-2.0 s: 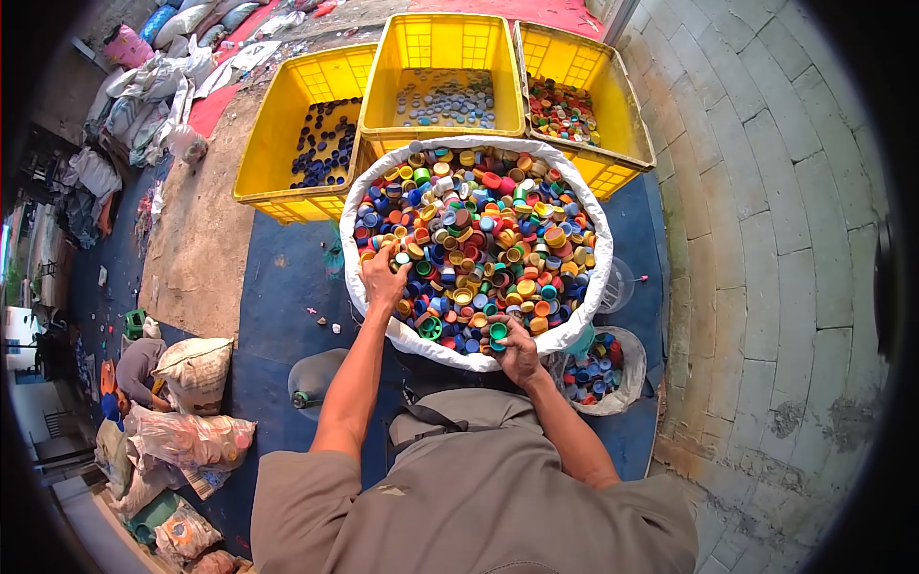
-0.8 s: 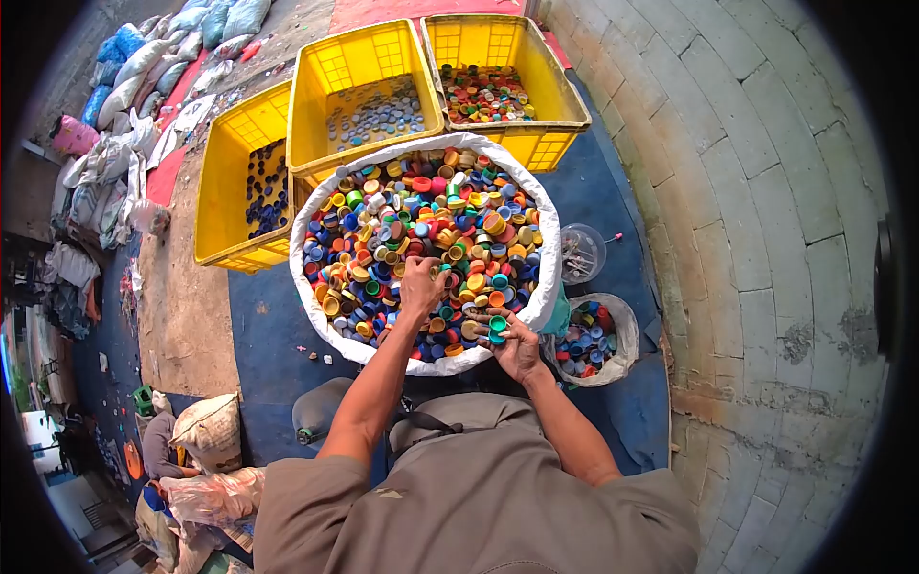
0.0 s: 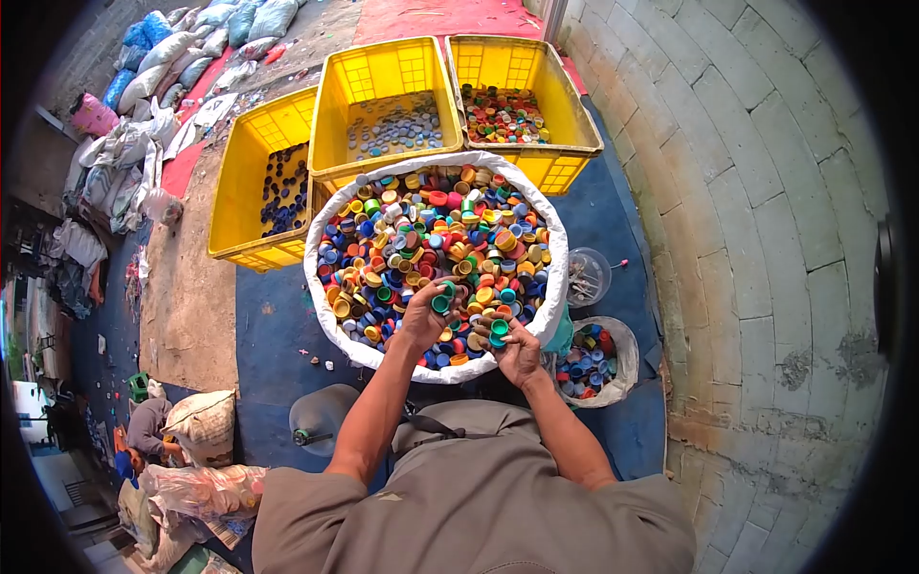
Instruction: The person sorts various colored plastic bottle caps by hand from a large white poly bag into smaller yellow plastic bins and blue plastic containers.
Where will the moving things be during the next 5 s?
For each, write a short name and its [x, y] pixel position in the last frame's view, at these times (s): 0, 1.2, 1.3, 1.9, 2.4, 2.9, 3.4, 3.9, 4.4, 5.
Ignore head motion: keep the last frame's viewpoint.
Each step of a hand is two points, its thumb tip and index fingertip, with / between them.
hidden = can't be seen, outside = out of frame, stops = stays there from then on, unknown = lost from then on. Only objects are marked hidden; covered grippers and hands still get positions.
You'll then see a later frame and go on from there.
handful of gold bottle caps: hidden hidden hidden hidden hidden [484, 288] [503, 347] [498, 349] [480, 325] [473, 344]
left hand: [444, 286]/[453, 278] [398, 259]/[413, 270] [387, 288]/[398, 307] [409, 335]/[414, 340] [406, 349]/[409, 351] [433, 325]/[422, 316] [442, 301]/[448, 267] [443, 292]/[447, 270] [415, 304]/[409, 289] [433, 310]/[417, 297]
right hand: [510, 339]/[496, 314] [529, 302]/[524, 280] [519, 327]/[510, 314] [476, 292]/[475, 267] [470, 276]/[465, 248] [477, 294]/[484, 273] [514, 336]/[502, 328] [505, 334]/[496, 330] [478, 311]/[475, 306] [468, 331]/[465, 325]

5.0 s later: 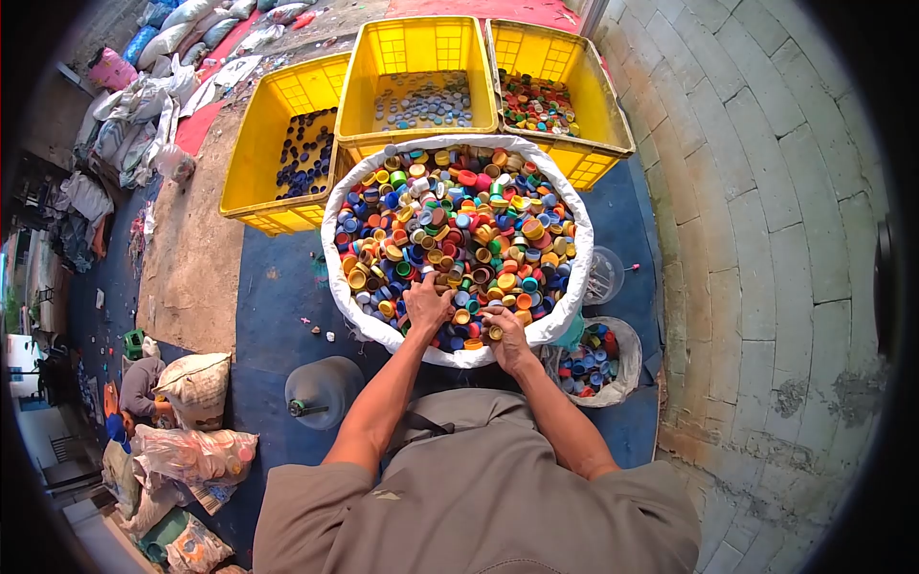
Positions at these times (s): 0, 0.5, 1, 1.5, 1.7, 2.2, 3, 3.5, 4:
handful of gold bottle caps: [492, 330] [479, 304] [443, 258] [462, 270] [482, 312] [500, 343] [513, 319] [532, 296] hidden
handful of gold bottle caps: [435, 294] [415, 293] [402, 330] [395, 285] [405, 263] [416, 246] [463, 314] [492, 273] hidden
left hand: [452, 291]/[438, 276] [418, 280]/[417, 278] [391, 310]/[399, 309] [411, 278]/[405, 278] [423, 261]/[410, 252] [428, 246]/[415, 230] [457, 301]/[469, 292] [483, 250]/[497, 255] [471, 188]/[492, 196]
right hand: [489, 316]/[486, 310] [472, 302]/[476, 298] [445, 268]/[444, 244] [448, 275]/[456, 258] [473, 298]/[469, 289] [498, 334]/[488, 319] [522, 313]/[512, 296] [545, 290]/[534, 281] [588, 244]/[578, 220]

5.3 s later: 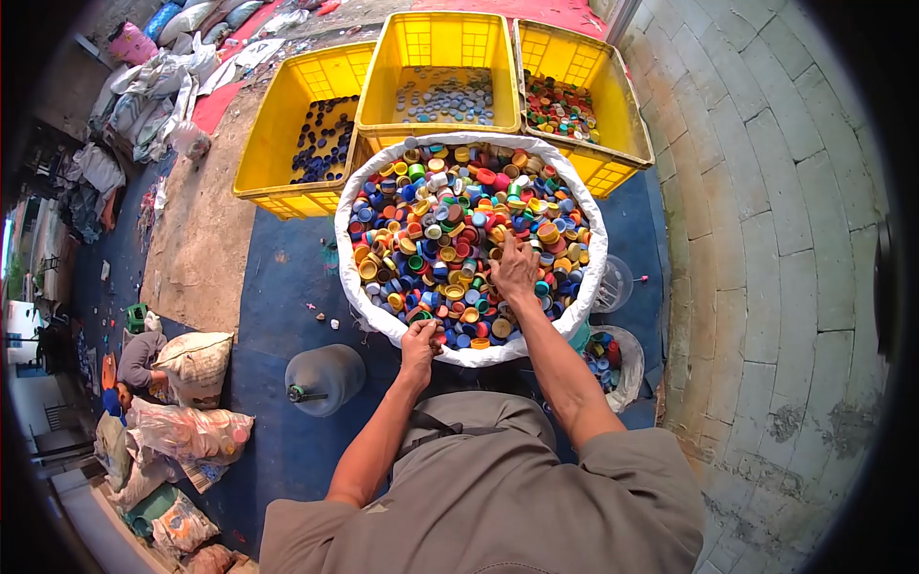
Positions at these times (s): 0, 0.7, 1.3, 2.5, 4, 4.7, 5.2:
handful of gold bottle caps: hidden [512, 254] [545, 331] [546, 263] [576, 324] [569, 330] [556, 335]
handful of gold bottle caps: hidden hidden [488, 264] [465, 305] [523, 262] [523, 262] [507, 271]
left hand: [433, 322]/[436, 323] [438, 318]/[440, 322] [497, 268]/[489, 254] [465, 287]/[471, 296] [531, 270]/[529, 257] [531, 270]/[530, 257] [502, 259]/[514, 253]
right hand: [495, 263]/[507, 233] [504, 262]/[511, 243] [553, 332]/[548, 316] [537, 269]/[546, 244] [563, 323]/[577, 310] [553, 332]/[566, 318] [564, 315]/[556, 304]

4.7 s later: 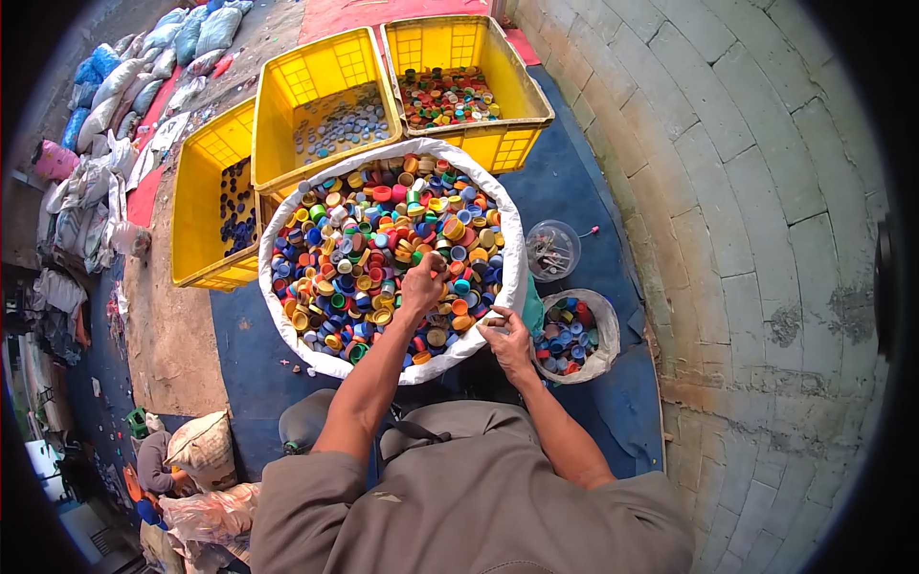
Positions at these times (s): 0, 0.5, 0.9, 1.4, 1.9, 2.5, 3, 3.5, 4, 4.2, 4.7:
handful of gold bottle caps: [497, 320] [480, 332] [449, 325] [459, 303] hidden hidden hidden hidden hidden hidden hidden
handful of gold bottle caps: [434, 267] [410, 285] [397, 320] [417, 292] hidden hidden hidden hidden hidden hidden hidden
handful of grey-blue bottle caps: hidden hidden hidden hidden hidden hidden hidden [465, 262] [460, 326] [462, 345] [484, 344]
left hand: [444, 273]/[439, 260] [400, 276]/[413, 265] [388, 304]/[401, 293] [410, 270]/[427, 273] [343, 212]/[367, 210] [366, 339]/[380, 347] [374, 355]/[385, 361] [374, 344]/[377, 347] [374, 259]/[357, 240] [379, 247]/[365, 220] [385, 240]/[372, 218]
right hand: [479, 328]/[493, 308] [480, 310]/[472, 300] [463, 323]/[445, 303] [473, 292]/[461, 287] [497, 232]/[498, 209] [472, 275]/[468, 250] [465, 260]/[448, 233] [457, 264]/[458, 235] [464, 306]/[459, 314] [466, 323]/[460, 330] [486, 323]/[481, 329]

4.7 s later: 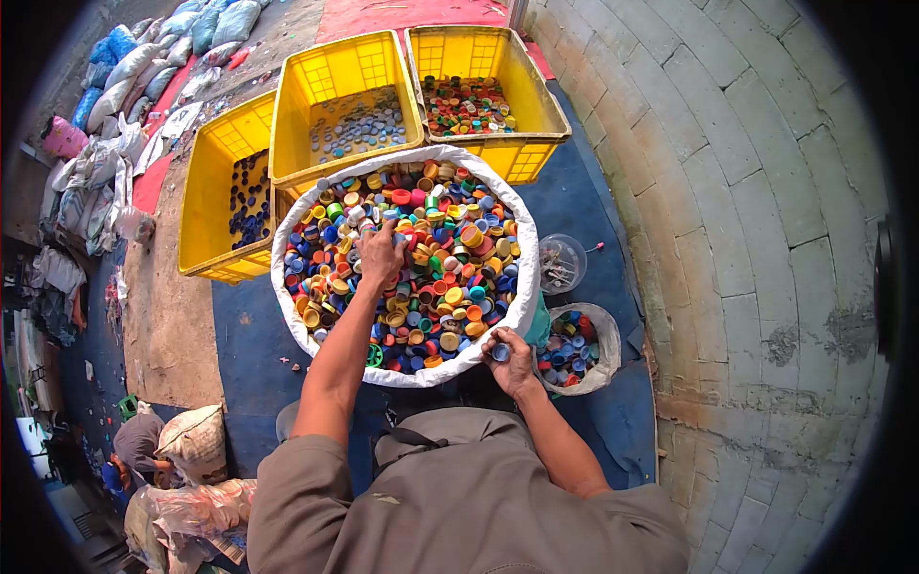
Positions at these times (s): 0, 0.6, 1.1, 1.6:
handful of grey-blue bottle caps: [500, 350] [503, 231] [487, 221] [508, 260]
handful of grey-blue bottle caps: [391, 237] [396, 312] [409, 358] [424, 276]
left hand: [405, 243]/[394, 220] [382, 296]/[393, 299] [398, 339]/[407, 335] [445, 266]/[435, 265]
right hand: [503, 329]/[498, 335] [503, 239]/[500, 219] [492, 231]/[476, 204] [498, 264]/[519, 235]

